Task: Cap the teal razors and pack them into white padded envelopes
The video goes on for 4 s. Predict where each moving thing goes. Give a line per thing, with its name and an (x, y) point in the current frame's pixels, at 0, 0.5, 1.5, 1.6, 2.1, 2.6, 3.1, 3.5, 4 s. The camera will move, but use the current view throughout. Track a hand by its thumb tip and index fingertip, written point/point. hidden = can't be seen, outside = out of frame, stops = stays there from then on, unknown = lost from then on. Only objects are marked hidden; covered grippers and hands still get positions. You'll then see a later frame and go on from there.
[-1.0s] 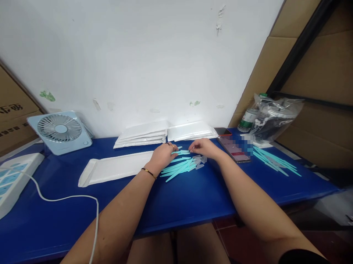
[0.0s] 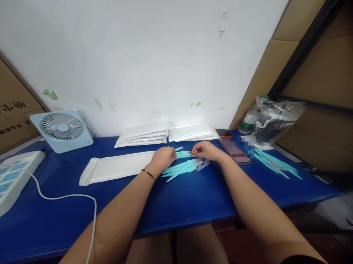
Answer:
left hand: (175, 158)/(174, 159) (185, 167)/(180, 163) (177, 156)/(175, 160) (175, 156)/(174, 160) (179, 154)/(179, 153) (180, 161)/(178, 162) (179, 157)/(179, 156) (180, 164)/(178, 166) (179, 160)/(176, 163)
right hand: (193, 156)/(191, 156) (197, 159)/(196, 157) (194, 156)/(192, 156) (195, 155)/(192, 155) (193, 153)/(191, 152) (195, 158)/(193, 157) (195, 153)/(192, 152) (201, 158)/(199, 157) (200, 157)/(197, 157)

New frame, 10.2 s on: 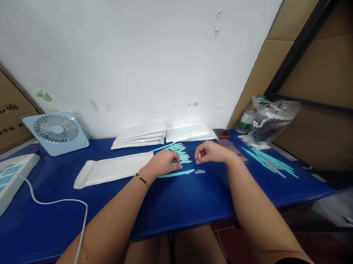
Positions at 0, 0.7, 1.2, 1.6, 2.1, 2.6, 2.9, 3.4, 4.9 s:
white padded envelope: (114, 169) (114, 169) (114, 169) (114, 169) (114, 169) (114, 169) (114, 169) (119, 170) (162, 184)
bunch of teal razors: (177, 150) (177, 150) (177, 150) (176, 154) (181, 161) (183, 164) (184, 171) (199, 175) (200, 189)
clear razor cap: (200, 172) (196, 170) (190, 169) (188, 170) hidden hidden hidden hidden hidden
left hand: (181, 169)/(179, 165) (179, 173)/(179, 171) (180, 173)/(179, 171) (179, 163)/(170, 145) (179, 170)/(180, 157) (179, 170)/(180, 164) (185, 171)/(186, 167) (152, 182)/(154, 168) (172, 200)/(174, 167)
right hand: (197, 166)/(195, 162) (199, 171)/(198, 169) (195, 171)/(194, 169) (192, 172)/(192, 168) (187, 172)/(180, 155) (190, 169)/(186, 164) (188, 173)/(188, 168) (208, 177)/(208, 175) (204, 190)/(189, 171)

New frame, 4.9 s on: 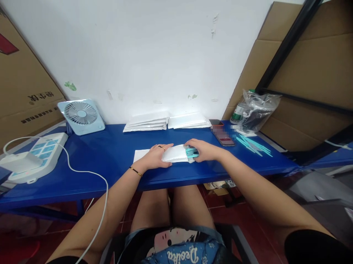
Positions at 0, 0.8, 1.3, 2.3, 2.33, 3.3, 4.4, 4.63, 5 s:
white padded envelope: (164, 155) (163, 152) (162, 144) (167, 163) (167, 163) (164, 160) (146, 108) (150, 111) (150, 111)
left hand: (171, 165)/(174, 144) (183, 168)/(185, 159) (175, 143)/(177, 143) (155, 182)/(159, 183) (154, 182)/(158, 184) (163, 178)/(166, 176) (139, 165)/(135, 152) (140, 164)/(137, 152) (147, 166)/(145, 154)
right hand: (195, 160)/(185, 147) (199, 152)/(190, 149) (193, 149)/(188, 147) (187, 181)/(181, 183) (187, 180)/(181, 182) (181, 173)/(179, 173) (160, 106)/(162, 108) (178, 103)/(181, 105) (199, 113)/(201, 112)

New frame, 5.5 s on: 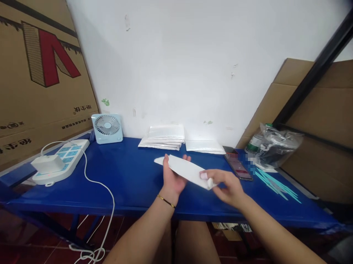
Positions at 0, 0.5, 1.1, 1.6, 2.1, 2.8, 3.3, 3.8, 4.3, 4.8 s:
white padded envelope: (185, 170) (180, 152) (172, 140) (172, 126) (142, 154) (138, 158) stops
bunch of teal razors: hidden hidden (190, 167) (182, 169) (190, 171) (195, 171) (186, 173) stops
left hand: (169, 154)/(181, 155) (183, 144)/(181, 140) (180, 135)/(175, 130) (184, 129)/(174, 111) (159, 161)/(160, 144) (195, 175)/(191, 155) (184, 165)/(183, 165) (183, 159)/(183, 159) (187, 163)/(186, 165) (184, 160)/(183, 163)
right hand: (212, 180)/(213, 182) (196, 184)/(195, 156) (188, 175)/(187, 162) (189, 173)/(187, 164) (209, 159)/(206, 157) (203, 182)/(197, 162) (193, 163)/(193, 161) (199, 160)/(200, 160) (197, 164)/(198, 164) (199, 159)/(199, 161)

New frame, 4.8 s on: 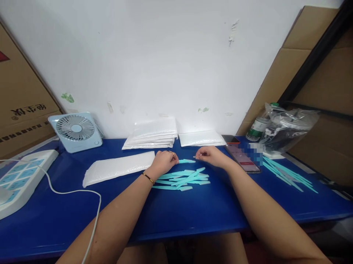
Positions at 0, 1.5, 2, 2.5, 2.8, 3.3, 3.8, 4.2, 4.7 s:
left hand: (178, 161)/(177, 164) (175, 157)/(174, 159) (181, 159)/(180, 161) (183, 163)/(181, 161) (185, 169)/(181, 170) (174, 164)/(169, 161) (180, 162)/(178, 164) (183, 167)/(181, 165) (181, 163)/(178, 166)
right hand: (196, 158)/(196, 160) (199, 159)/(201, 157) (191, 166)/(192, 166) (200, 159)/(200, 159) (198, 164)/(198, 165) (201, 156)/(200, 155) (189, 163)/(188, 164) (201, 152)/(200, 154) (198, 165)/(198, 166)

